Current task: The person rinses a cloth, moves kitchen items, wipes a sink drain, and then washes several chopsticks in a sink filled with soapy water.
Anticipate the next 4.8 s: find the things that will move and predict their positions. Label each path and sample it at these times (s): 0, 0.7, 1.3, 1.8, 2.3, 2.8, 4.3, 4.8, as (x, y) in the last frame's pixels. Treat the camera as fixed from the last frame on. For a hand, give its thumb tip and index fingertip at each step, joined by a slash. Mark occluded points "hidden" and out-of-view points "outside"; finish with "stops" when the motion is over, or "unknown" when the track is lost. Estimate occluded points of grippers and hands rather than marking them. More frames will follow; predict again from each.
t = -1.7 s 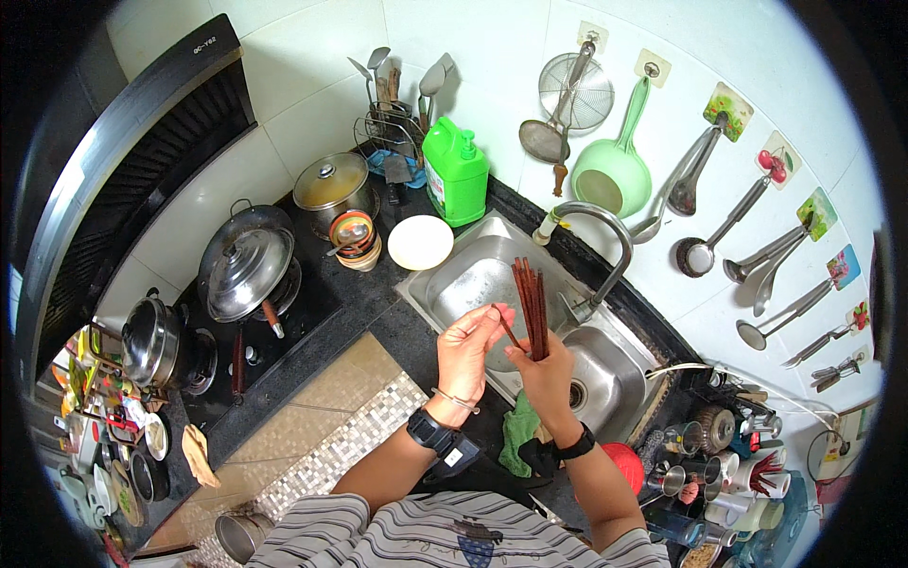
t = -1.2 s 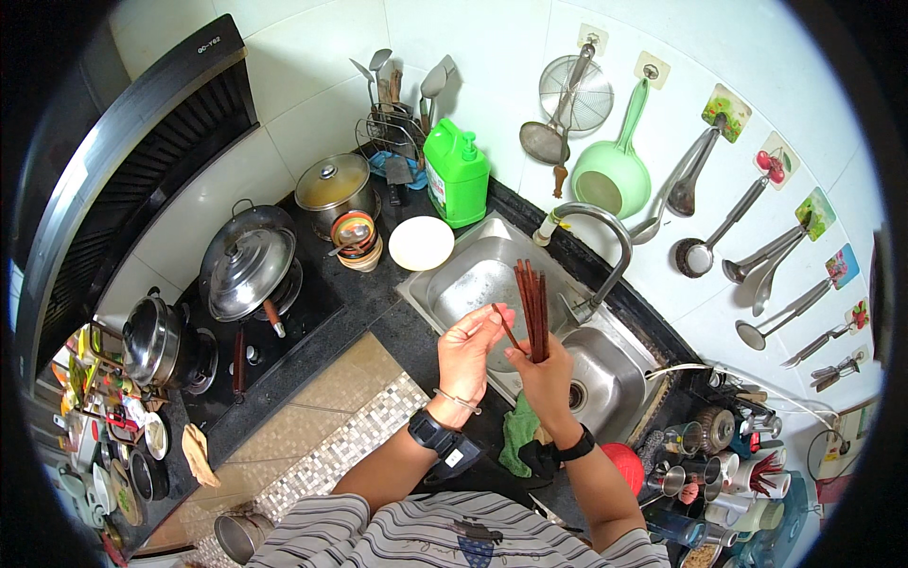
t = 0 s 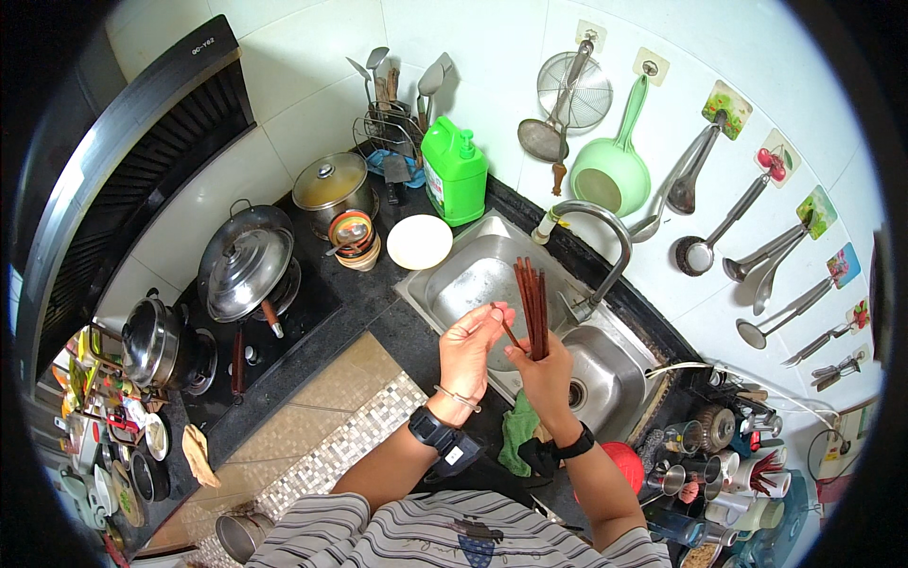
bunch of reddish-brown chopsticks: (535, 314) (537, 314) (540, 315) (547, 321) (556, 322) (561, 322) (568, 324) (571, 326)
left hand: (497, 315)/(499, 305) (498, 315)/(500, 303) (504, 320)/(504, 305) (510, 326)/(513, 313) (506, 331)/(517, 323) (510, 345)/(522, 337) (511, 337)/(528, 332) (512, 342)/(527, 332)
right hand: (513, 349)/(524, 345) (514, 350)/(524, 344) (516, 350)/(526, 345) (519, 345)/(521, 340) (526, 340)/(529, 333) (523, 342)/(516, 338) (529, 339)/(525, 336) (533, 339)/(526, 339)

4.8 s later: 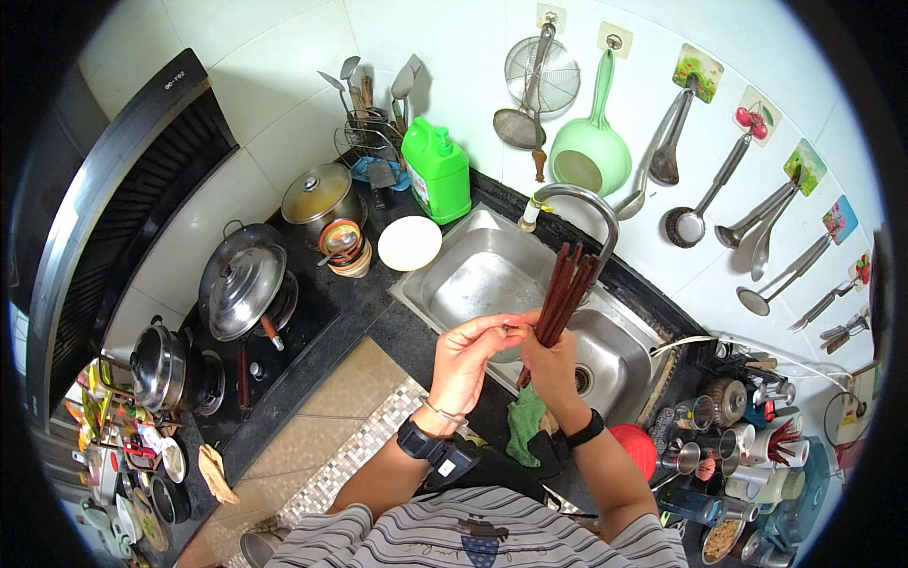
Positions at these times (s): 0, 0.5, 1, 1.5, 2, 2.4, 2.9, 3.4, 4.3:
bunch of reddish-brown chopsticks: (558, 310) (536, 342) (501, 334) (538, 314) (551, 311) stops
left hand: (498, 331)/(513, 320) (482, 335)/(500, 322) (455, 331)/(472, 316) (493, 318)/(503, 303) (496, 316)/(509, 303) (502, 319)/(514, 312) (492, 304)/(515, 307) (493, 320)/(510, 313) (495, 321)/(512, 312)
right hand: (520, 327)/(514, 327) (505, 324)/(514, 311) (482, 315)/(491, 306) (503, 312)/(507, 301) (507, 313)/(510, 302) (512, 313)/(514, 312) (513, 318)/(516, 306) (511, 320)/(513, 313) (516, 319)/(513, 315)

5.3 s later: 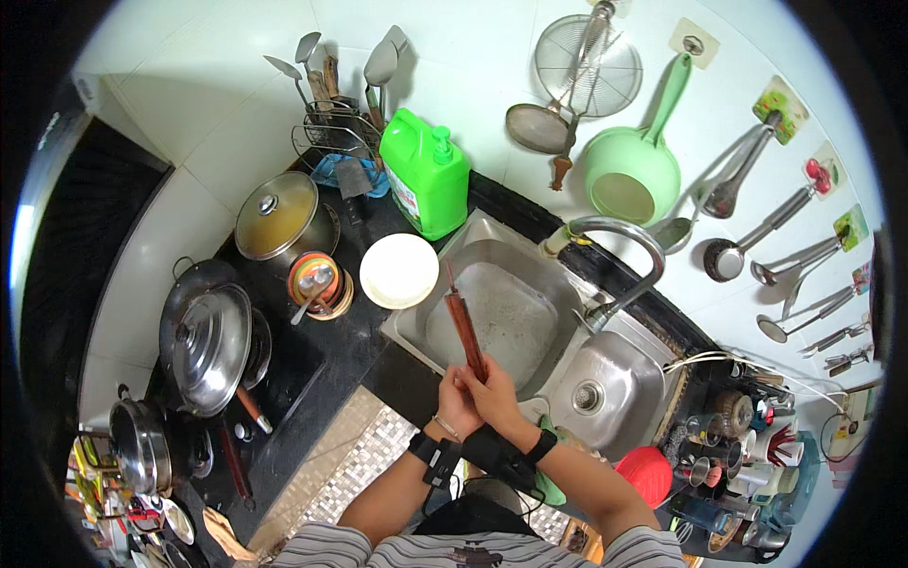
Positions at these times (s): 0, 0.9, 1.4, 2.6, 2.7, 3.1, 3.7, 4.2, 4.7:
bunch of reddish-brown chopsticks: (467, 337) (479, 322) (500, 326) (551, 360) (548, 364) (561, 380) (571, 397) hidden hidden
left hand: (451, 366)/(479, 370) (375, 363)/(392, 359) (375, 360)/(391, 356) (550, 337)/(577, 352) (550, 341)/(572, 353) (570, 367)/(588, 370) (575, 397)/(598, 385) (586, 400)/(597, 387) (600, 422)/(605, 393)
right hand: (469, 367)/(474, 363) (492, 350)/(499, 341) (501, 353)/(501, 347) (534, 360)/(536, 353) (531, 362)/(532, 354) (535, 371)/(535, 356) (539, 388)/(541, 382) (542, 387)/(544, 376) (548, 402)/(554, 400)

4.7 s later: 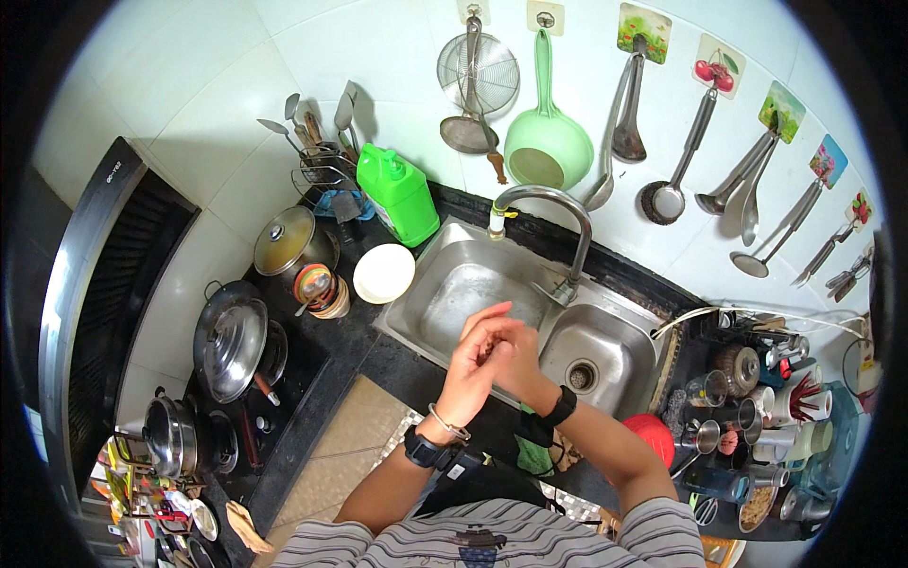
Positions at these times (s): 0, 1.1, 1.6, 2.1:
left hand: (506, 344)/(517, 323) (451, 327)/(451, 339) (469, 321)/(479, 327) (468, 329)/(489, 324)
right hand: (479, 344)/(484, 342) (430, 368)/(459, 375) (434, 372)/(464, 379) (441, 372)/(469, 379)

